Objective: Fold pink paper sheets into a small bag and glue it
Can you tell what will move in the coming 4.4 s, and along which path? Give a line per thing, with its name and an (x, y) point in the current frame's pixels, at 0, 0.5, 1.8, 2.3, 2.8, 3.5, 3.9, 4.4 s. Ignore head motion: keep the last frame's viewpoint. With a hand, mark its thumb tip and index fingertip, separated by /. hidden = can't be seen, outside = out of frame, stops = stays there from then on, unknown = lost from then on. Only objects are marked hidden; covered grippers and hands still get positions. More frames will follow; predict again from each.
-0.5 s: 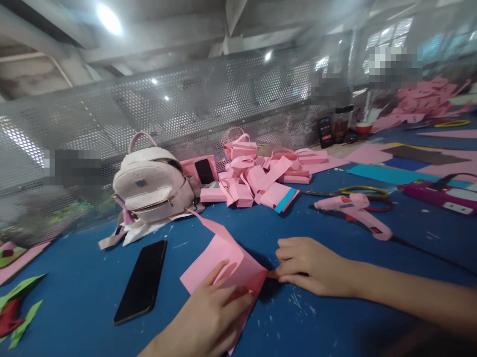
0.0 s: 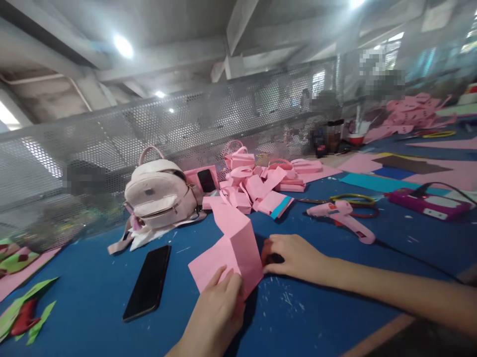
pink paper sheet: (233, 252) (236, 246) (242, 233) (241, 230) (240, 228) stops
pink hot glue gun: (341, 215) (341, 215) (341, 215) (339, 263) (302, 258) (294, 253) (295, 251) (301, 252)
left hand: (229, 298)/(244, 296) (228, 286)/(236, 277) (223, 264)/(232, 263) (226, 262)/(229, 269) (224, 261)/(230, 270) (224, 260)/(231, 270) (223, 261)/(229, 270) (222, 259)/(227, 268)
right hand: (262, 270)/(266, 264) (258, 265)/(268, 267) (343, 224)/(341, 219) (326, 270)/(324, 267) (292, 267)/(297, 268) (288, 262)/(303, 277) (288, 260)/(306, 278) (294, 258)/(313, 274)

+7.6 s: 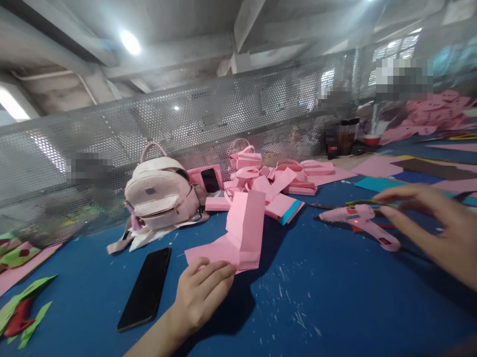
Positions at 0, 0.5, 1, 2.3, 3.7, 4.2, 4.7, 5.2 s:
pink paper sheet: (238, 238) (238, 241) (227, 244) (225, 251) stops
left hand: (229, 274)/(235, 280) (231, 279)/(236, 285) (237, 296)/(236, 290) (222, 289)/(235, 293) (221, 298)/(243, 293) stops
right hand: (376, 209)/(370, 199) (255, 257)/(257, 252) (251, 269)/(254, 265) stops

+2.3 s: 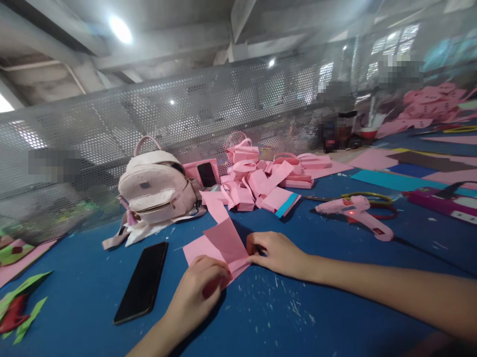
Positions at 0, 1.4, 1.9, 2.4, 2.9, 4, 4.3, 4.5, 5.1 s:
left hand: (219, 281)/(232, 284) (218, 289)/(240, 284) (219, 290)/(241, 285) (218, 291)/(241, 285) (218, 290)/(239, 286) (217, 294)/(237, 291) (217, 296)/(235, 292) unknown
right hand: (249, 259)/(252, 256) (251, 262)/(253, 259) (251, 261)/(253, 259) (250, 261)/(251, 258) (250, 262)/(253, 259) (245, 253)/(255, 256) (244, 295)/(244, 300) outside/(153, 344) (127, 286)/(125, 264)

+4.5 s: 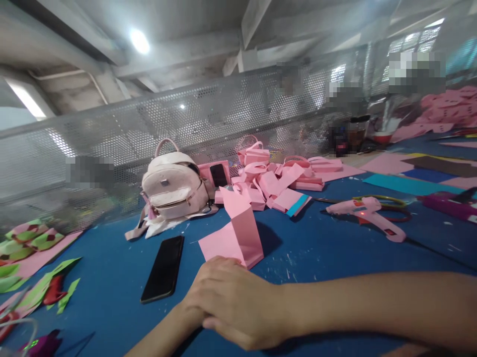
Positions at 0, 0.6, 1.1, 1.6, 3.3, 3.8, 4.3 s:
right hand: (206, 328)/(188, 309) (157, 268)/(153, 250) (152, 280)/(171, 229) (153, 288)/(169, 229) unknown

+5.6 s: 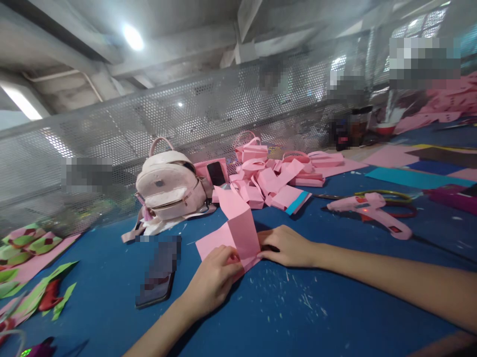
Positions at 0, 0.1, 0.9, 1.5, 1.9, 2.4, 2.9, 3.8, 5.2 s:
left hand: (236, 269)/(246, 274) (234, 270)/(247, 272) (230, 259)/(235, 260) (230, 259)/(234, 259) (227, 257)/(232, 258) (228, 262)/(233, 264) (229, 264)/(234, 266) (231, 264)/(236, 266) (239, 272)/(245, 275)
right hand: (258, 254)/(255, 253) (258, 254)/(254, 253) (251, 250)/(261, 251) (251, 245)/(259, 249) (255, 241)/(258, 245) (256, 255)/(253, 250) (257, 253)/(255, 252) (258, 251)/(256, 252) (252, 263)/(252, 265)

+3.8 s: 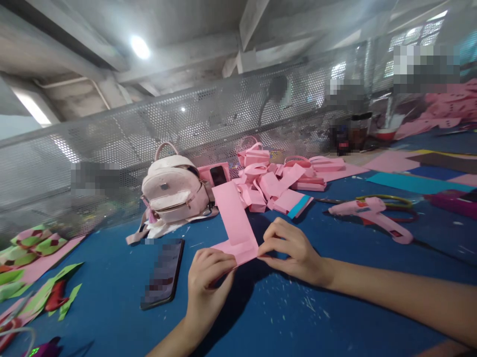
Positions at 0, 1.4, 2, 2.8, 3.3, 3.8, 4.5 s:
left hand: (235, 265)/(240, 267) (243, 273)/(249, 276) (249, 276)/(255, 278) (242, 271)/(247, 274) (238, 268)/(243, 272) stops
right hand: (261, 252)/(259, 254) (256, 264)/(256, 266) (254, 273)/(254, 274) (260, 266)/(260, 264) (263, 260)/(262, 257) (264, 259)/(263, 257) (266, 255)/(265, 257)

